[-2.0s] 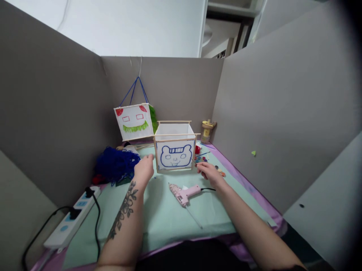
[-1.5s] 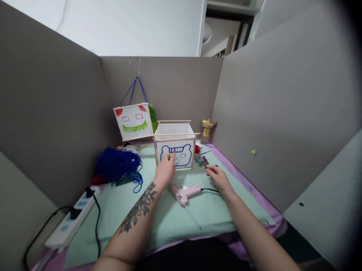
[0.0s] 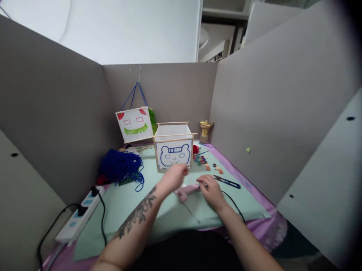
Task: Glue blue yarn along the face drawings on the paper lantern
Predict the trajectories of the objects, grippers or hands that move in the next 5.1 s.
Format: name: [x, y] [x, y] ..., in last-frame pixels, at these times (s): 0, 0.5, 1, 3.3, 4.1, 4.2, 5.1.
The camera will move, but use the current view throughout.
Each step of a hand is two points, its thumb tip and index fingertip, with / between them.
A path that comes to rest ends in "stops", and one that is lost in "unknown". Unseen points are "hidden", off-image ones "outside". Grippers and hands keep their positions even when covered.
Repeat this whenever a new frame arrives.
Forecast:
dark thread snips: [227, 182] [227, 182] [227, 182] [222, 179] [228, 170] [222, 170] [171, 174]
long blue yarn strand: [140, 184] [140, 184] [140, 184] [157, 185] [155, 175] [155, 174] [150, 170]
right hand: [201, 182]/[196, 181] [200, 182]/[195, 182] [200, 184]/[197, 182] [223, 178]/[223, 173] [223, 174]/[223, 175] unknown

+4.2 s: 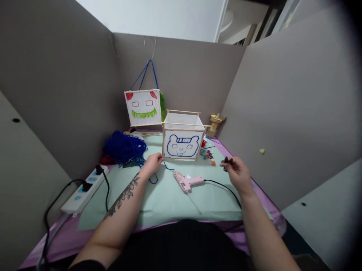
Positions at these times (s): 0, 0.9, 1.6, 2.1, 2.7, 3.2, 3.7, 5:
dark thread snips: [230, 167] [176, 163] [180, 165] [186, 166] stops
pink hot glue gun: [186, 181] [186, 181] [186, 181] [185, 182] [198, 155] [196, 148] stops
long blue yarn strand: [163, 162] [165, 157] [154, 173] stops
short blue yarn piece: hidden hidden [171, 170] [170, 167] [160, 153] stops
left hand: [162, 158]/[164, 161] [165, 154]/[166, 157] [158, 160]/[160, 160] [166, 166]/[168, 168] [157, 153]/[159, 155] stops

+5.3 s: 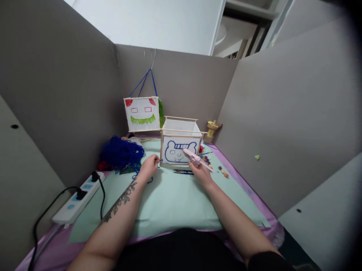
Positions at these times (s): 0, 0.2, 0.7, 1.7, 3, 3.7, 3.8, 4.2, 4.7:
pink hot glue gun: [192, 157] [192, 158] [179, 186] stops
short blue yarn piece: [160, 160] [161, 161] [166, 161] [176, 165] [183, 147] stops
left hand: [157, 160]/[159, 162] [157, 160]/[159, 162] [165, 162]/[163, 164] [177, 170]/[175, 172] [172, 164]/[170, 165] stops

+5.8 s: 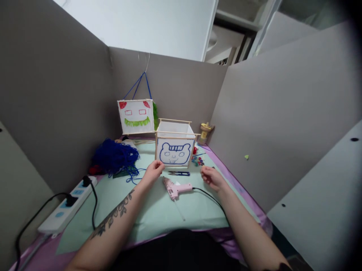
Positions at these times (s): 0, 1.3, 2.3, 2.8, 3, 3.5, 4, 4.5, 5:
dark thread snips: [179, 173] [186, 158] [183, 151] [184, 152] [185, 152] [183, 149] [184, 152] [181, 156] [195, 141]

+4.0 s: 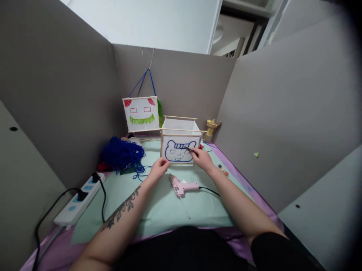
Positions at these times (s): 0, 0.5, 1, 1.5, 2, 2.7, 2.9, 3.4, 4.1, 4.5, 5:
dark thread snips: [189, 150] [187, 155] [201, 139] [194, 151] [188, 147] [191, 145] [194, 142] [190, 152] [190, 151] [188, 150] [188, 149]
left hand: [170, 163]/[168, 165] [170, 163]/[168, 165] [170, 163]/[168, 165] [179, 150]/[177, 153] [173, 148]/[171, 152] [177, 152]/[176, 156] [178, 153]/[177, 156] [181, 152]/[182, 153] stops
right hand: [191, 152]/[188, 152] [190, 152]/[189, 159] [203, 142]/[197, 143] [196, 153]/[195, 155] [189, 148]/[191, 151] [191, 145]/[193, 148] [195, 142]/[196, 147] [192, 151]/[193, 159] [190, 151]/[189, 156] stops

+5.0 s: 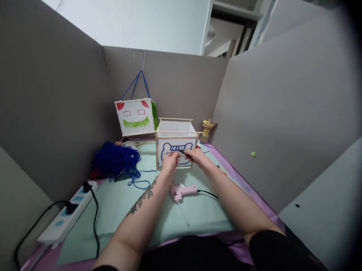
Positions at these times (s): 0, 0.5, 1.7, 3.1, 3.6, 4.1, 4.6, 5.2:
dark thread snips: [184, 152] [184, 152] [186, 160] [186, 149] [186, 149] [187, 149] [199, 157] [219, 181]
left hand: [179, 154]/[179, 155] [179, 155]/[178, 156] [169, 157]/[170, 157] [177, 162]/[181, 153] [177, 162]/[179, 151] [180, 164]/[182, 156] [177, 155]/[178, 158] [188, 164]/[185, 167]
right hand: [184, 152]/[185, 158] [184, 151]/[185, 157] [187, 160]/[188, 163] [187, 145]/[185, 154] [187, 145]/[185, 154] [187, 145]/[186, 154] [198, 151]/[194, 160] [219, 173]/[210, 180]

